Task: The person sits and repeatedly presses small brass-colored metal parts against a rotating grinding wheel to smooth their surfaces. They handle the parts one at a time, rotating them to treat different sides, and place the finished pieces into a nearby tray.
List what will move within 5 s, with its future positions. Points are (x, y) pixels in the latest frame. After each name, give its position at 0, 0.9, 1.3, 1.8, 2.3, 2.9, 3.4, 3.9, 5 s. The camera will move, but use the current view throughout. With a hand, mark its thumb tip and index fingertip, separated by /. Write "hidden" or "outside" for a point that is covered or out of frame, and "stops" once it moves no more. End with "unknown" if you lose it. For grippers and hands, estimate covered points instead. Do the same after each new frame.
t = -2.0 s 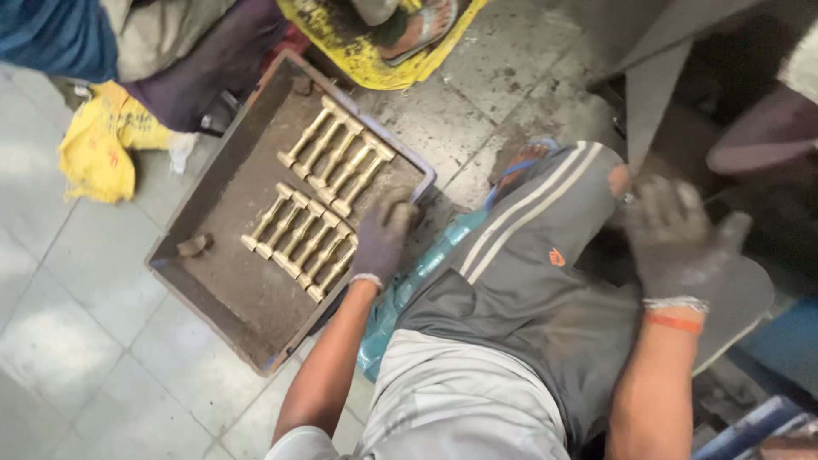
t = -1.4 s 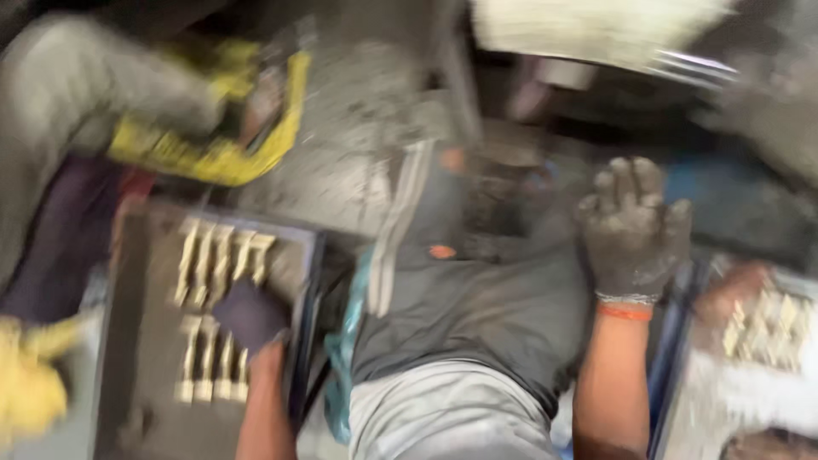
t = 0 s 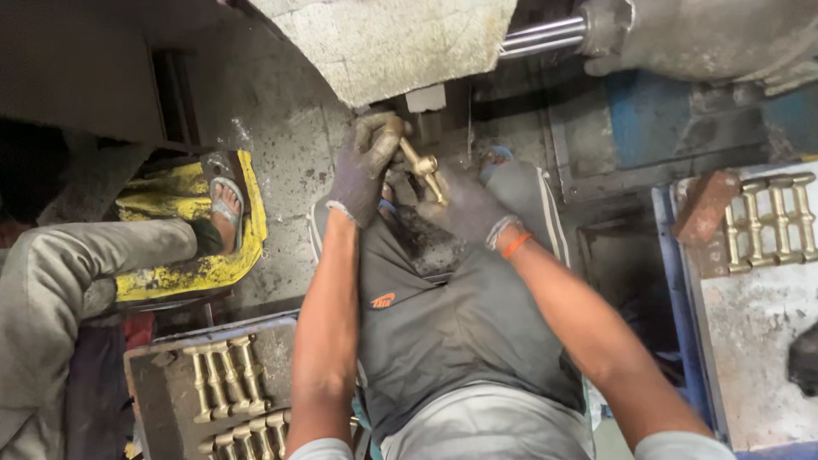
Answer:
brass pipe fitting: (423, 166) (424, 155) (425, 148) (440, 169) (429, 150) (426, 146) (432, 153) (426, 152) (434, 159)
left hand: (397, 134)/(396, 117) (399, 124)/(399, 132) (394, 116)/(382, 113) (412, 215)/(395, 181) (426, 199)/(413, 172) (385, 157)/(381, 140) (391, 130)/(396, 121) (388, 127)/(391, 134) (399, 181)/(411, 174)
right hand: (422, 208)/(424, 173) (430, 195)/(416, 184) (451, 154)/(432, 178) (480, 142)/(465, 120) (440, 114)/(438, 113) (457, 134)/(456, 115) (461, 189)/(461, 157) (460, 157)/(455, 157) (452, 124)/(450, 124)

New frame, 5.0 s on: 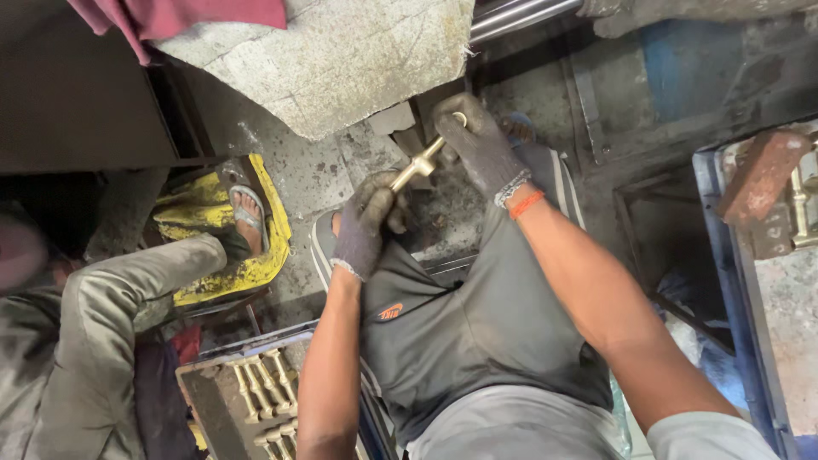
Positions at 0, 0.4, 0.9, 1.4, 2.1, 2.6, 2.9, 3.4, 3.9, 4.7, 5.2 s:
brass pipe fitting: (422, 164) (424, 152) (445, 235) (409, 158) (409, 165) (423, 158) (421, 158) (423, 153) (442, 151) (436, 151) (449, 147)
left hand: (387, 190)/(402, 179) (376, 151)/(388, 175) (405, 199)/(407, 174) (377, 124)/(370, 109) (368, 137)/(363, 129) (435, 222)/(411, 180) (411, 210)/(405, 180) (373, 172)/(370, 145) (394, 180)/(374, 138) (393, 172)/(379, 142) (399, 165)/(394, 151)
right hand: (439, 120)/(438, 119) (445, 102)/(442, 101) (443, 277)/(442, 269) (403, 208)/(402, 192) (433, 151)/(411, 186) (432, 116)/(426, 108) (435, 113)/(432, 105) (456, 133)/(457, 122) (476, 134)/(473, 128) (460, 138)/(466, 131) (471, 138)/(476, 132)

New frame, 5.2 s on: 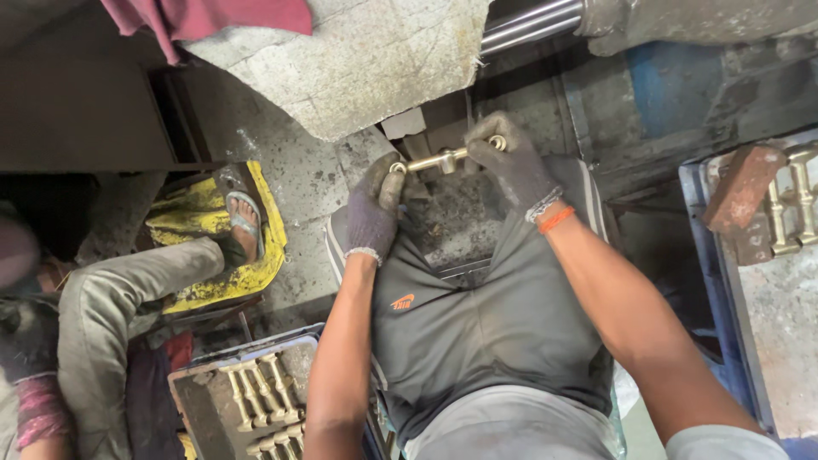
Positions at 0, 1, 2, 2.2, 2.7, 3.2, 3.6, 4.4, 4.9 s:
brass pipe fitting: (447, 157) (437, 161) (443, 162) (442, 156) (444, 157) (442, 161) (452, 162) (439, 178) (435, 161)
left hand: (399, 175)/(393, 162) (385, 160)/(397, 179) (397, 205)/(380, 160) (397, 192)/(381, 151) (395, 172)/(396, 160) (388, 164)/(401, 173) (400, 151)/(417, 167) (399, 199)/(383, 160) (392, 183)/(377, 155)

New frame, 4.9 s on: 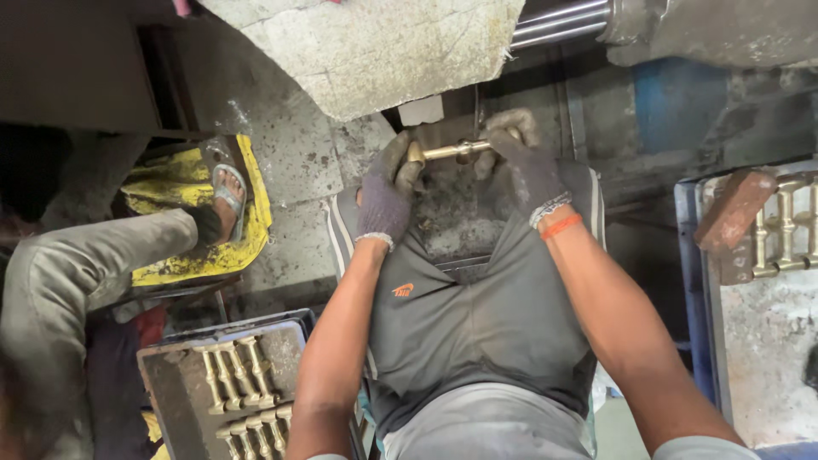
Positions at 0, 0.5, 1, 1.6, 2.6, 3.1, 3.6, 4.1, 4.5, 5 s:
brass pipe fitting: (463, 148) (461, 148) (471, 145) (475, 167) (470, 150) (474, 149) (473, 166) (458, 216) (460, 204) (459, 194)
left hand: (415, 164)/(403, 134) (405, 149)/(405, 150) (415, 132)/(430, 152) (422, 197)/(412, 150) (419, 158)/(421, 149) (420, 146)/(427, 152) (418, 132)/(436, 151) (433, 192)/(447, 169) (450, 169)/(468, 166) (447, 163)/(464, 168)
right hand: (493, 135)/(497, 128) (484, 135)/(489, 132) (495, 128)/(501, 123) (503, 148)/(504, 141) (493, 137)/(495, 131) (501, 132)/(503, 127) (498, 164)/(498, 164) (443, 233)/(447, 222) (444, 220)/(446, 209) (443, 198)/(443, 196)

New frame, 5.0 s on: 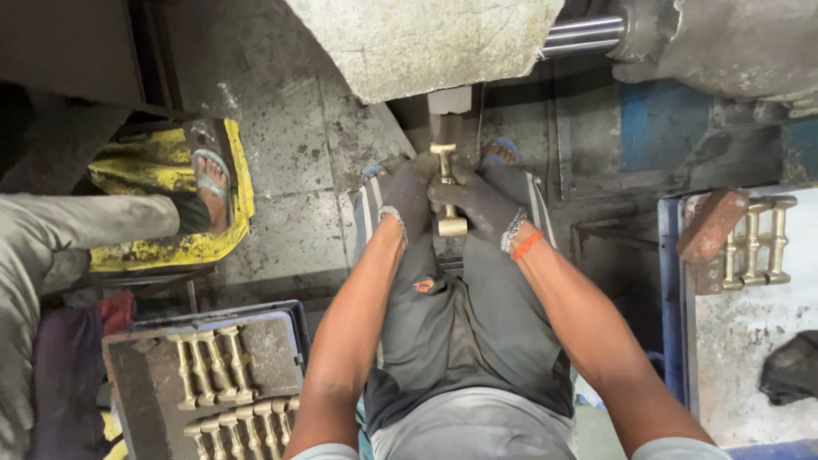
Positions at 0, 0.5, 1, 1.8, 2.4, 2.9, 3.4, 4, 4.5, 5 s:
brass pipe fitting: (447, 187) (436, 180) (446, 197) (444, 211) (452, 190) (448, 174) (442, 185) (478, 246) (449, 210) (454, 200)
left hand: (436, 155)/(452, 161) (428, 148)/(440, 150) (423, 166)/(440, 151) (432, 176)/(447, 164) (441, 159)/(453, 167) (443, 164)/(458, 162) (433, 156)/(448, 160) (441, 230)/(430, 195) (437, 177)/(451, 167) (444, 167)/(456, 171)
right hand: (432, 190)/(431, 189) (430, 175)/(427, 175) (429, 218)/(432, 212) (430, 231)/(425, 210) (436, 209)/(439, 199) (435, 189)/(441, 186) (425, 199)/(425, 196) (449, 255)/(447, 247) (429, 224)/(430, 210) (437, 211)/(438, 204)

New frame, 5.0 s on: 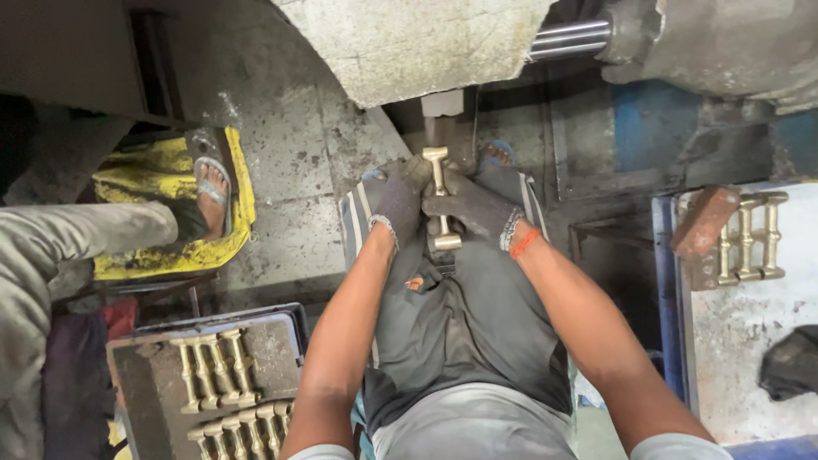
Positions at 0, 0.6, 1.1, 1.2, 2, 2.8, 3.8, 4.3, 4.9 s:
brass pipe fitting: (441, 194) (434, 180) (436, 182) (437, 187) (440, 202) (440, 181) (438, 179) (524, 360) (523, 385)
left hand: (430, 163)/(442, 166) (420, 162)/(430, 167) (425, 153)/(439, 154) (422, 157)/(436, 152) (424, 169)/(436, 157) (427, 160)/(444, 168) (442, 189)/(442, 156) (569, 429)/(604, 380) (565, 441)/(598, 376)
right hand: (424, 205)/(426, 199) (420, 181)/(417, 181) (417, 192)/(420, 193) (417, 200)/(421, 195) (425, 222)/(420, 203) (421, 199)/(421, 203) (428, 206)/(447, 158) (478, 311)/(493, 263) (511, 333)/(532, 282)

